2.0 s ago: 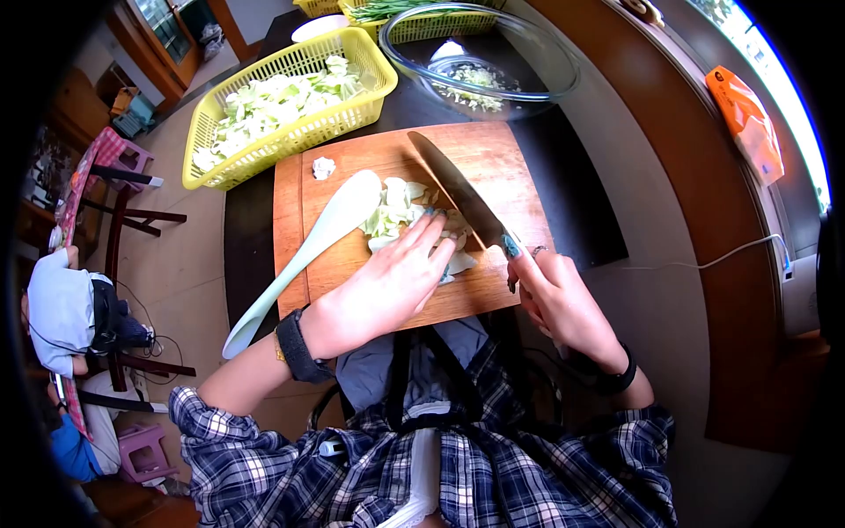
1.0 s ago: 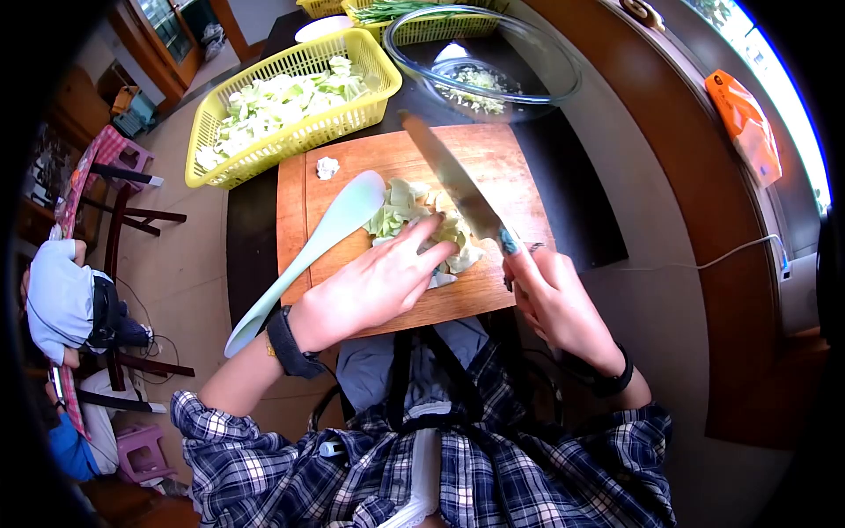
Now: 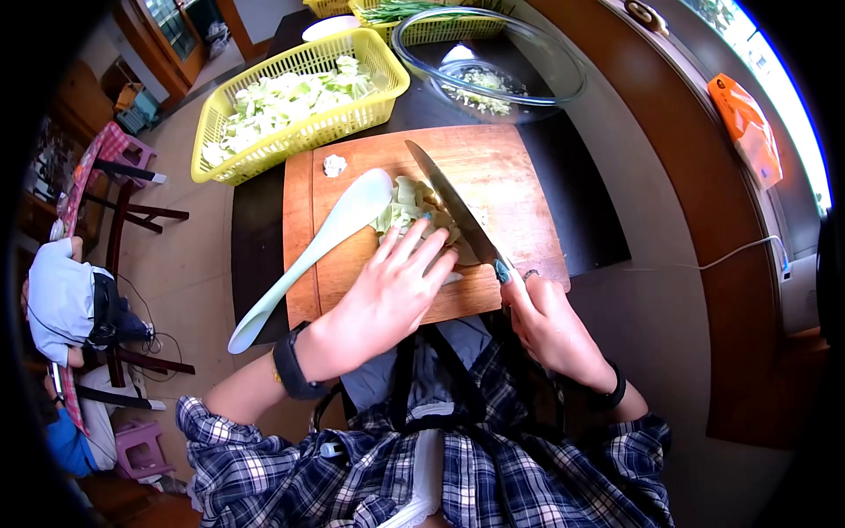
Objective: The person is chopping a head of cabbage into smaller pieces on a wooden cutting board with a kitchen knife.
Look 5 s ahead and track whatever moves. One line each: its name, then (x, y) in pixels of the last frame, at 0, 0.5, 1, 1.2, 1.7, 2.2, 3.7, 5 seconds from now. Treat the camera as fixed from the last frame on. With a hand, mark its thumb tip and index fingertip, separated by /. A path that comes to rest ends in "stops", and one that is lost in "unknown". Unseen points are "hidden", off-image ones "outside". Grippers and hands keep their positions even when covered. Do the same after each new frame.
kitchen knife: (466, 222) (478, 217) (479, 215) (468, 222) (462, 218) (461, 218) (463, 207) (476, 185)
pile of cabbage pieces: (415, 214) (420, 220) (422, 219) (419, 218) (417, 218) (415, 218) (449, 242) (454, 235)
left hand: (424, 282)/(452, 248) (426, 295)/(455, 261) (426, 294)/(455, 260) (426, 295)/(456, 258) (423, 296)/(452, 261) (417, 292)/(440, 255) (427, 269)/(445, 225) (429, 263)/(445, 224)
right hand: (507, 295)/(501, 280) (512, 295)/(507, 281) (517, 289)/(515, 289) (513, 298)/(505, 276) (501, 296)/(495, 278) (498, 295)/(492, 271) (519, 291)/(504, 259) (518, 220)/(525, 269)

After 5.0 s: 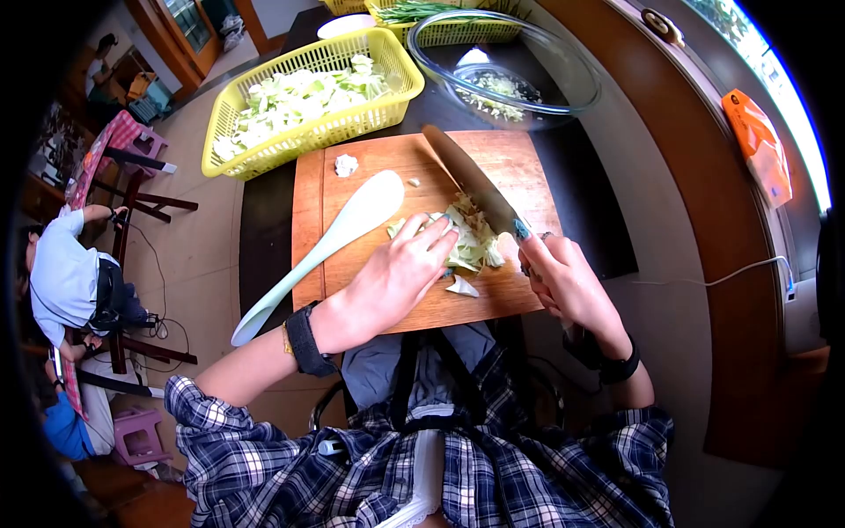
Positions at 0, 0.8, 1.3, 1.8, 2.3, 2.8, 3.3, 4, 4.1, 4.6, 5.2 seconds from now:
kitchen knife: (487, 193) (474, 212) (472, 220) (470, 221) (475, 217) (482, 206) (490, 207) (502, 211) (508, 211) (506, 212) (529, 240)
pale blue silicone spoon: (321, 249) (321, 249) (321, 249) (321, 249) (321, 249) (321, 249) (321, 249) (321, 249) (319, 268) (315, 263) (419, 58)
pile of cabbage pieces: (463, 240) (456, 241) (455, 243) (453, 240) (448, 251) (452, 242) stops
left hand: (437, 267)/(454, 230) (447, 293)/(458, 244) (433, 274)/(440, 245) (438, 280)/(441, 268) (423, 304)/(444, 277) (423, 287)/(440, 258) (288, 216)/(296, 194) (395, 233)/(423, 202) (371, 222)/(395, 179) (296, 292)/(301, 269) (396, 64)/(420, 44)
right hand: (527, 229)/(532, 278) (515, 263)/(522, 307) (514, 280)/(516, 299) (509, 273)/(519, 309) (518, 261)/(524, 307) (520, 279)/(521, 286) (538, 255)/(532, 296) (550, 259)/(541, 298) (555, 259)/(545, 301) (553, 262)/(547, 303) (570, 291)/(562, 327)

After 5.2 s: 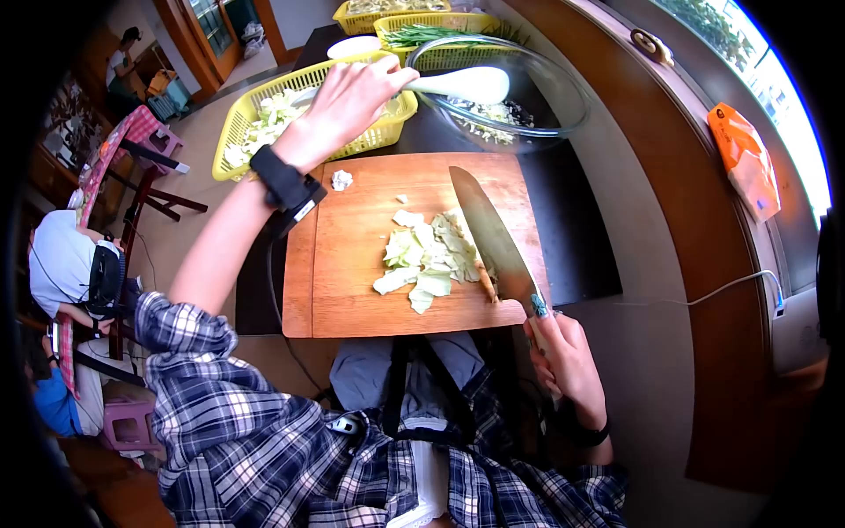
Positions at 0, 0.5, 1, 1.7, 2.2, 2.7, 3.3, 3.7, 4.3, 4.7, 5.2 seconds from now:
kitchen knife: (503, 255) (494, 226) (479, 220) (462, 221) (447, 235) (437, 232) (442, 234) (448, 224) (439, 220) (425, 246) (436, 229)
pale blue silicone spoon: (409, 83) (430, 83) stops
left hand: (388, 89)/(411, 70) (379, 173)/(378, 166) (412, 276)/(426, 198) (398, 311)/(430, 276) (394, 311)/(428, 272) (389, 310)/(417, 277) (388, 313)/(418, 278) (382, 316)/(414, 283) (388, 314)/(418, 278) (372, 315)/(400, 273) (375, 318)/(405, 284)
right hand: (540, 304)/(533, 341) (534, 271)/(528, 310) (517, 258)/(519, 301) (499, 272)/(504, 305) (483, 279)/(494, 321) (474, 269)/(492, 319) (483, 287)/(489, 317) (488, 290)/(488, 315) (476, 271)/(485, 309) (461, 309)/(466, 302) (469, 291)/(479, 322)

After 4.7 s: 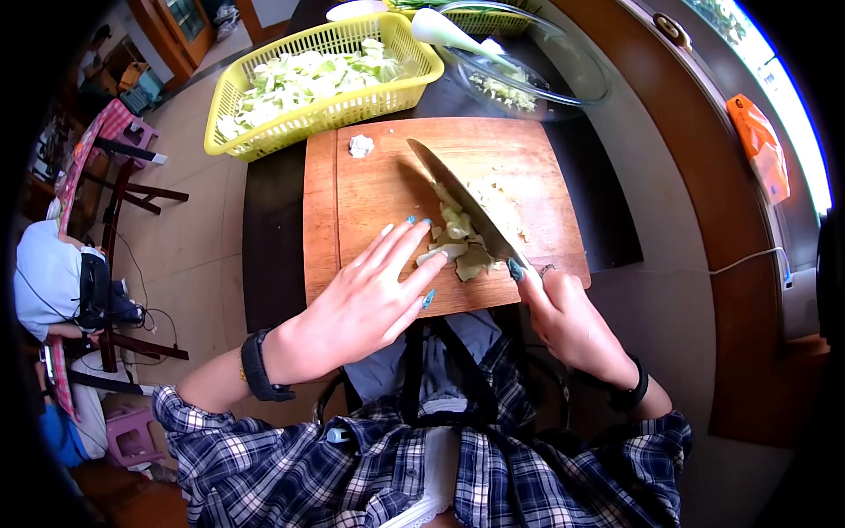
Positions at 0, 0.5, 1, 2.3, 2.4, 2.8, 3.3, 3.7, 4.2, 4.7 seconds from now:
kitchen knife: (477, 218) (492, 198) (461, 214) (448, 204) (450, 204) (467, 209) (449, 217) (454, 216) (468, 228) (410, 242)
pile of cabbage pieces: (467, 235) (463, 235) (458, 233) (466, 238) (466, 239) (456, 243) (451, 226) stops
right hand: (523, 286)/(522, 278) (535, 266)/(540, 299) (507, 269)/(523, 307) (492, 240)/(512, 289) (487, 244)/(507, 286) (517, 257)/(528, 313) (501, 288)/(507, 294) (502, 269)/(518, 314) (519, 282)/(526, 323) (466, 293)/(485, 325)

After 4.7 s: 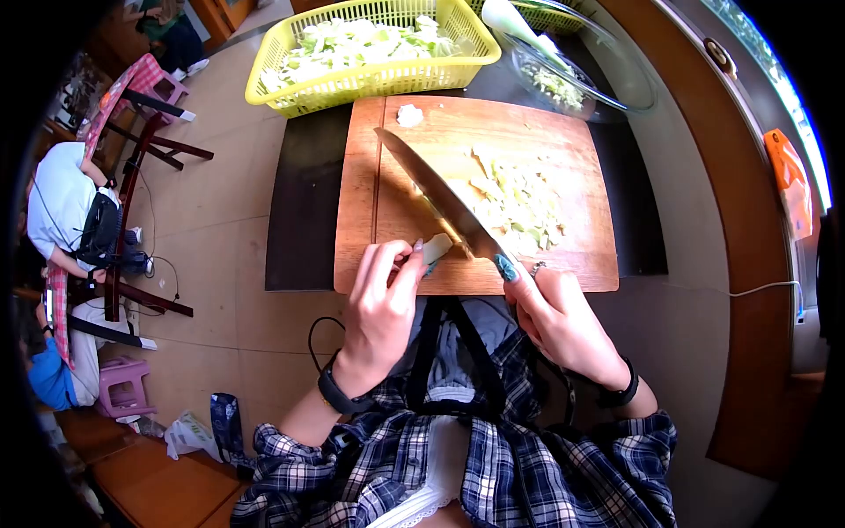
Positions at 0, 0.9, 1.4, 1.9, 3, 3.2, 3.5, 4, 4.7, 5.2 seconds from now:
kitchen knife: (457, 215) (445, 218) (457, 193) (457, 196) (447, 219) (455, 212) (448, 215) (446, 216) (453, 202) (445, 207)
right hand: (508, 274)/(520, 310) (499, 285)/(513, 312) (522, 304)/(501, 263) (524, 307)/(508, 266) (506, 301)/(498, 277) (520, 318)/(508, 284) (512, 298)/(495, 267) (520, 305)/(497, 264) (510, 297)/(488, 260) (512, 293)/(494, 258)

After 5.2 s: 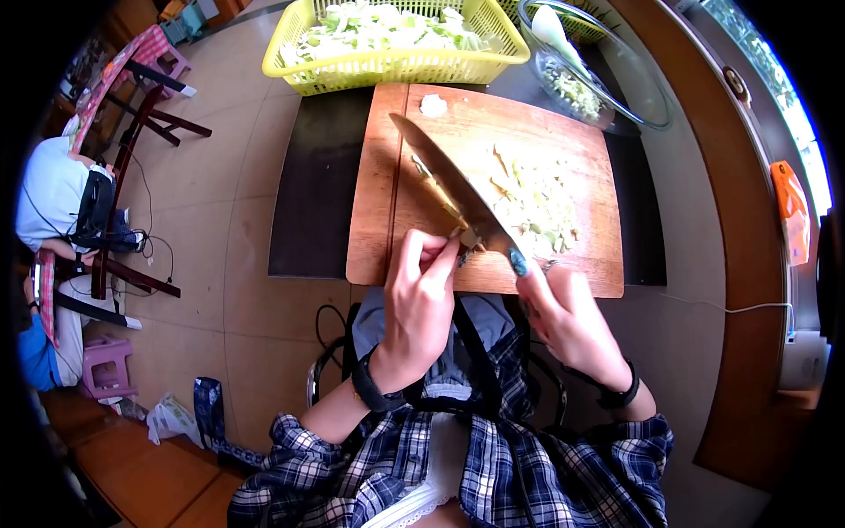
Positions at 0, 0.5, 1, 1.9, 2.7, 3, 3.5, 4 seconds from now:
left hand: (442, 258)/(451, 232) (452, 258)/(457, 238) (446, 259)/(449, 237) (450, 259)/(453, 239) (433, 264)/(433, 243) unknown
right hand: (530, 296)/(517, 260) (529, 306)/(512, 261) (531, 294)/(521, 260) (526, 289)/(512, 254) (539, 321)/(522, 276) (539, 318)/(522, 277) (541, 297)/(523, 258) (533, 305)/(515, 262)

